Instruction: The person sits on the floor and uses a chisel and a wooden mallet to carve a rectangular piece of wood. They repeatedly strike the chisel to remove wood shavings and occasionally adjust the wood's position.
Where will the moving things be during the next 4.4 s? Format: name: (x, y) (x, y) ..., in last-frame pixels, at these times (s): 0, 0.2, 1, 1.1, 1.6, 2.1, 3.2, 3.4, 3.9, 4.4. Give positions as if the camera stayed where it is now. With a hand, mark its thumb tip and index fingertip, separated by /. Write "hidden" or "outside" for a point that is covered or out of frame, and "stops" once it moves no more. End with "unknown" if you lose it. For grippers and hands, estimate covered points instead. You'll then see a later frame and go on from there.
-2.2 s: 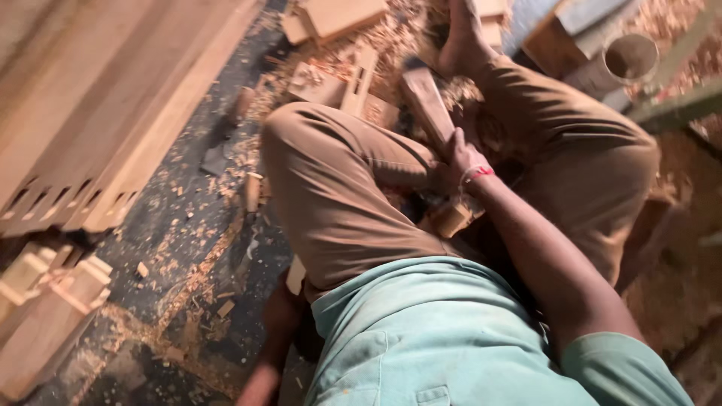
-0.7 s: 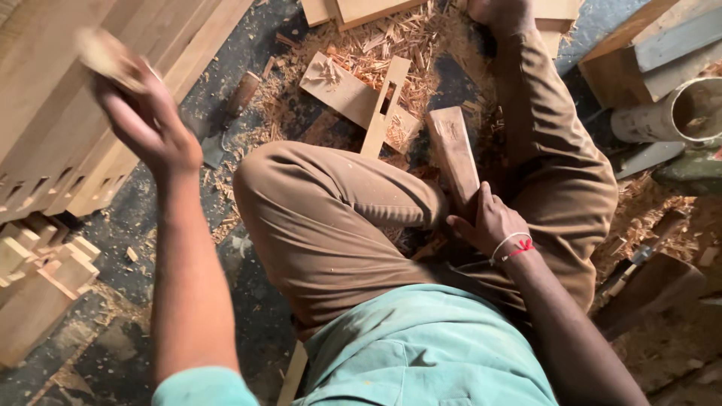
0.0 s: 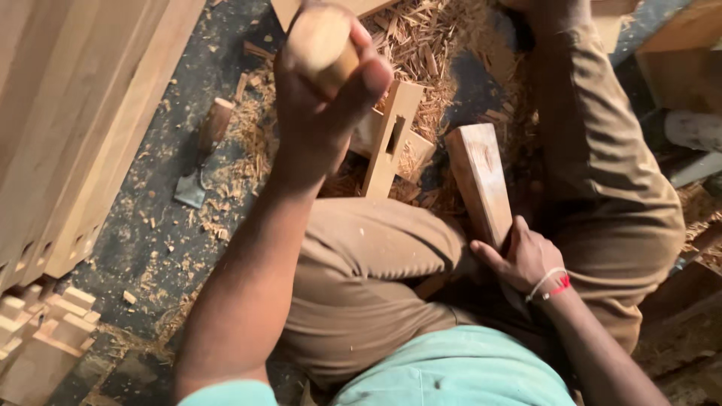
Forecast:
wooden mallet: (484, 196) (483, 202) (505, 200) (518, 195) (673, 238) (685, 321) (532, 152) (547, 162) (484, 162) (521, 179)
narrow chisel with light wooden handle: (329, 56) (345, 84) (492, 135) (490, 128) (487, 126) hidden (442, 129) (442, 122) (395, 104) (342, 84)
left hand: (380, 73)/(365, 48) (404, 97)/(379, 97) (524, 160)/(499, 135) (525, 155)/(502, 128) (525, 141)/(508, 140) (514, 112)/(511, 109) (478, 152)/(461, 123) (467, 153)/(455, 131) (449, 143)/(439, 119) (361, 59)/(342, 68)
right hand: (474, 247)/(515, 238) (476, 255)/(517, 245) (501, 237)/(506, 219) (515, 244)/(519, 222) (606, 280)/(620, 253) (602, 293)/(651, 248) (552, 256)/(598, 187) (545, 253)/(592, 172) (547, 265)/(568, 189) (492, 240)/(497, 229)

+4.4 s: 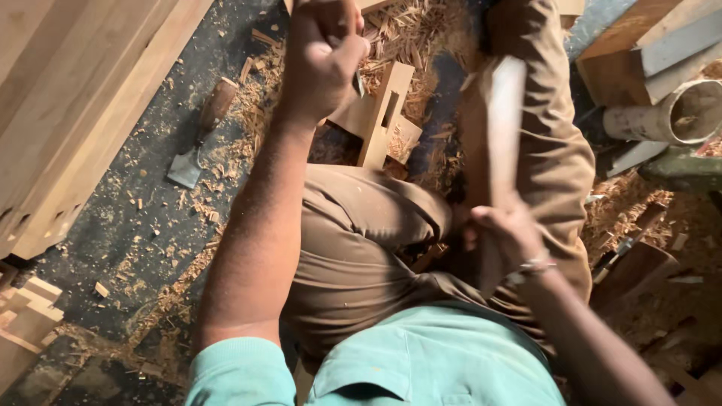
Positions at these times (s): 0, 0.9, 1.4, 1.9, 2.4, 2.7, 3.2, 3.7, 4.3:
wooden mallet: (495, 158) (433, 182) (439, 198) (440, 202) (439, 203) (438, 201) (491, 133) (516, 88) (291, 81)
narrow chisel with light wooden handle: (347, 56) (371, 85) (336, 118) (336, 119) (328, 116) (326, 113) (330, 105) (321, 106) hidden
narrow wood piece with a rectangular slot: (387, 114) (355, 122) (376, 128) stops
left hand: (365, 35)/(349, 42) (377, 109)/(370, 49) (360, 136)/(344, 105) (351, 139)/(348, 117) (341, 136)/(333, 116) (340, 130)/(330, 111) (346, 120)/(336, 98) (306, 71)/(299, 85) (344, 87)/(331, 84)
right hand: (474, 213)/(476, 207) (428, 198)/(423, 200) (434, 220)/(432, 215) (434, 233)/(432, 219) (433, 232)/(430, 216) (433, 232)/(432, 215) (470, 219)/(492, 159) (510, 218)/(603, 84) (469, 225)/(510, 97)

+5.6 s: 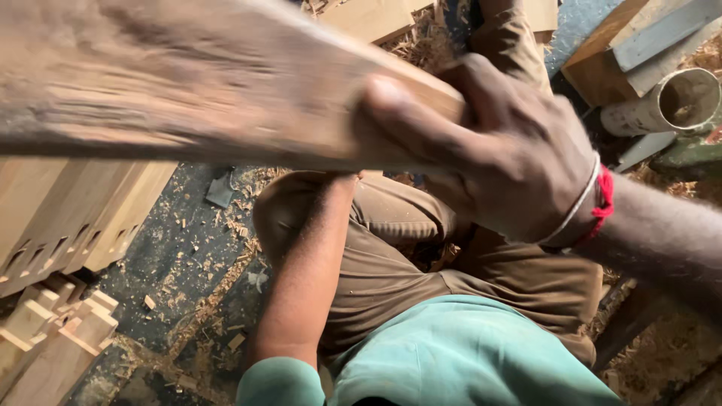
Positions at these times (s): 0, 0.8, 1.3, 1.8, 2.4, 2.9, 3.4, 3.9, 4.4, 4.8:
wooden mallet: (214, 85) (360, 60) (382, 68) (403, 113) (475, 165) (457, 195) (449, 189) (446, 180) (454, 185) (453, 188)
narrow chisel with light wooden handle: hidden (364, 114) (374, 118) (361, 110) (339, 99) (354, 52) (338, 134) stops
wide chisel with dark wooden handle: (223, 183) (223, 183) (223, 183) (223, 183) (223, 183) (223, 183) (231, 161) (239, 140) (296, 58) (355, 77)
left hand: (363, 110)/(351, 92) (395, 109)/(384, 102) (404, 113)/(395, 102) (401, 127)/(392, 105) (361, 91)/(351, 91) (378, 42)/(330, 43) (273, 96)/(250, 73) (242, 151)/(223, 138) (353, 74)/(337, 64) (404, 88)/(393, 93)
right hand: (437, 167)/(399, 119) (468, 145)/(444, 63) (483, 161)/(472, 105) (486, 173)/(458, 133) (475, 214)/(490, 153) (457, 242)/(474, 182) (440, 223)/(457, 178) (409, 208)/(394, 187) (439, 222)/(468, 175) (440, 223)/(471, 172)

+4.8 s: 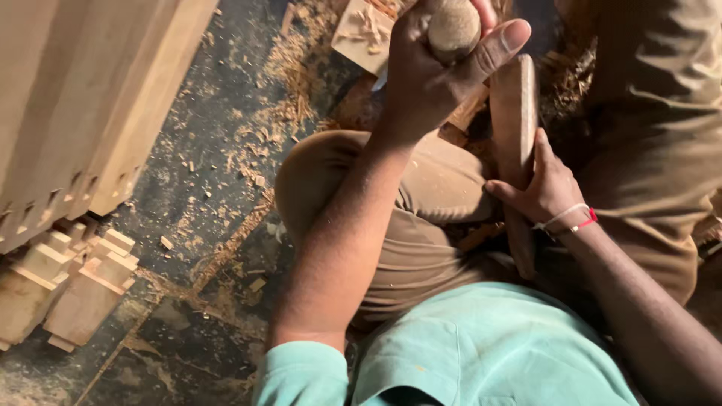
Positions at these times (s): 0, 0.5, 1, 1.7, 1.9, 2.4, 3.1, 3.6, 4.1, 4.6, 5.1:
wooden mallet: (514, 147) (546, 149) (597, 75) (534, 68) (514, 52) (579, 56) (498, 47) (670, 81) (594, 52) (676, 90) outside
wide chisel with dark wooden handle: (451, 36) (450, 47) (430, 48) (426, 72) (425, 66) (422, 49) (453, 59) (476, 66) (475, 60) (410, 22) (455, 30)
left hand: (513, 38)/(487, 40) (512, 37)/(489, 42) (479, 51)/(465, 46) (465, 66)/(458, 63) (467, 68)/(466, 72) (461, 41)/(453, 31) (470, 61)/(469, 54) (515, 71)/(495, 52) (515, 77)/(498, 56) (495, 6)/(475, 9) (525, 20)/(492, 26)
right hand: (489, 188)/(541, 126) (531, 179)/(555, 124) (612, 161)/(650, 70) (618, 163)/(623, 86) (617, 146)/(597, 74) (628, 181)/(699, 77) (594, 145)/(584, 38) (611, 179)/(668, 71) (613, 158)/(621, 74) (621, 182)/(681, 97) (642, 218)/(705, 153)

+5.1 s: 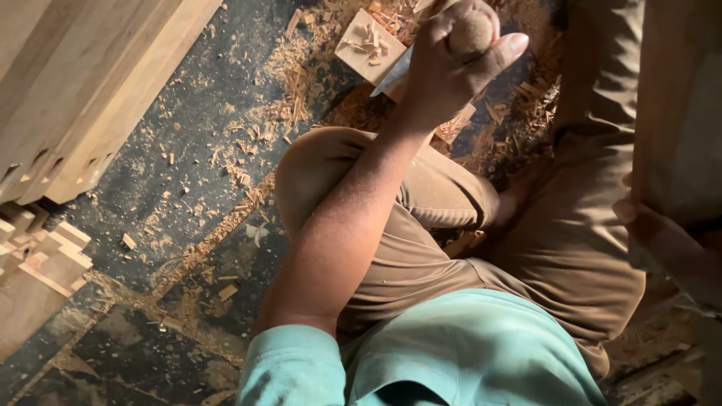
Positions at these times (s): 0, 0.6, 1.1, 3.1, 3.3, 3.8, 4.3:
wooden mallet: (679, 124) (606, 115) (543, 95) (578, 103) (542, 83) (608, 107) (547, 84)
wide chisel with dark wooden handle: (468, 37) (434, 51) hidden hidden hidden (439, 50) hidden
left hand: (519, 42)/(490, 45) (460, 73)/(456, 47) (486, 78)/(480, 72) (428, 57)/(423, 73) (436, 39)/(432, 51) (461, 68)/(444, 28) (476, 79)/(479, 56)
right hand: (611, 222)/(661, 165) (593, 161)/(635, 97) (591, 157)/(621, 94) (588, 168)/(637, 89) (582, 159)/(604, 89) (600, 161)/(645, 78) (578, 161)/(601, 95)

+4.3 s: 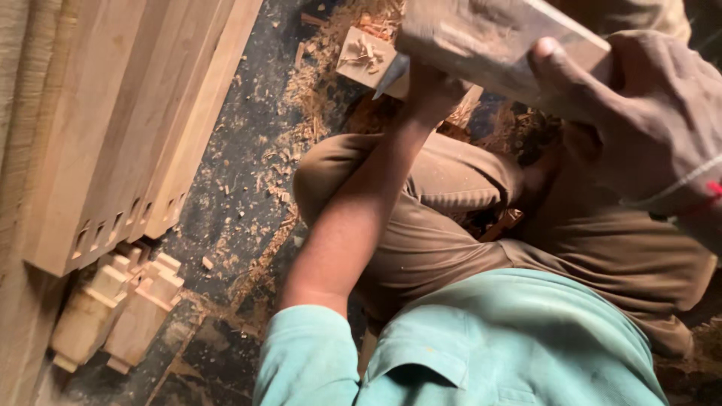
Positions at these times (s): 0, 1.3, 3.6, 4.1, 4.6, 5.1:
wooden mallet: (502, 51) (513, 159) (555, 191) stops
wide chisel with dark wooden handle: hidden (379, 5) hidden hidden (395, 28) hidden
left hand: (479, 59)/(476, 36) (411, 10)/outside (496, 64)/(496, 38) (413, 70)/(429, 68) (417, 13)/(412, 1) (458, 81)/(445, 76)
right hand: (576, 116)/(560, 46) (511, 215)/(527, 159) unknown

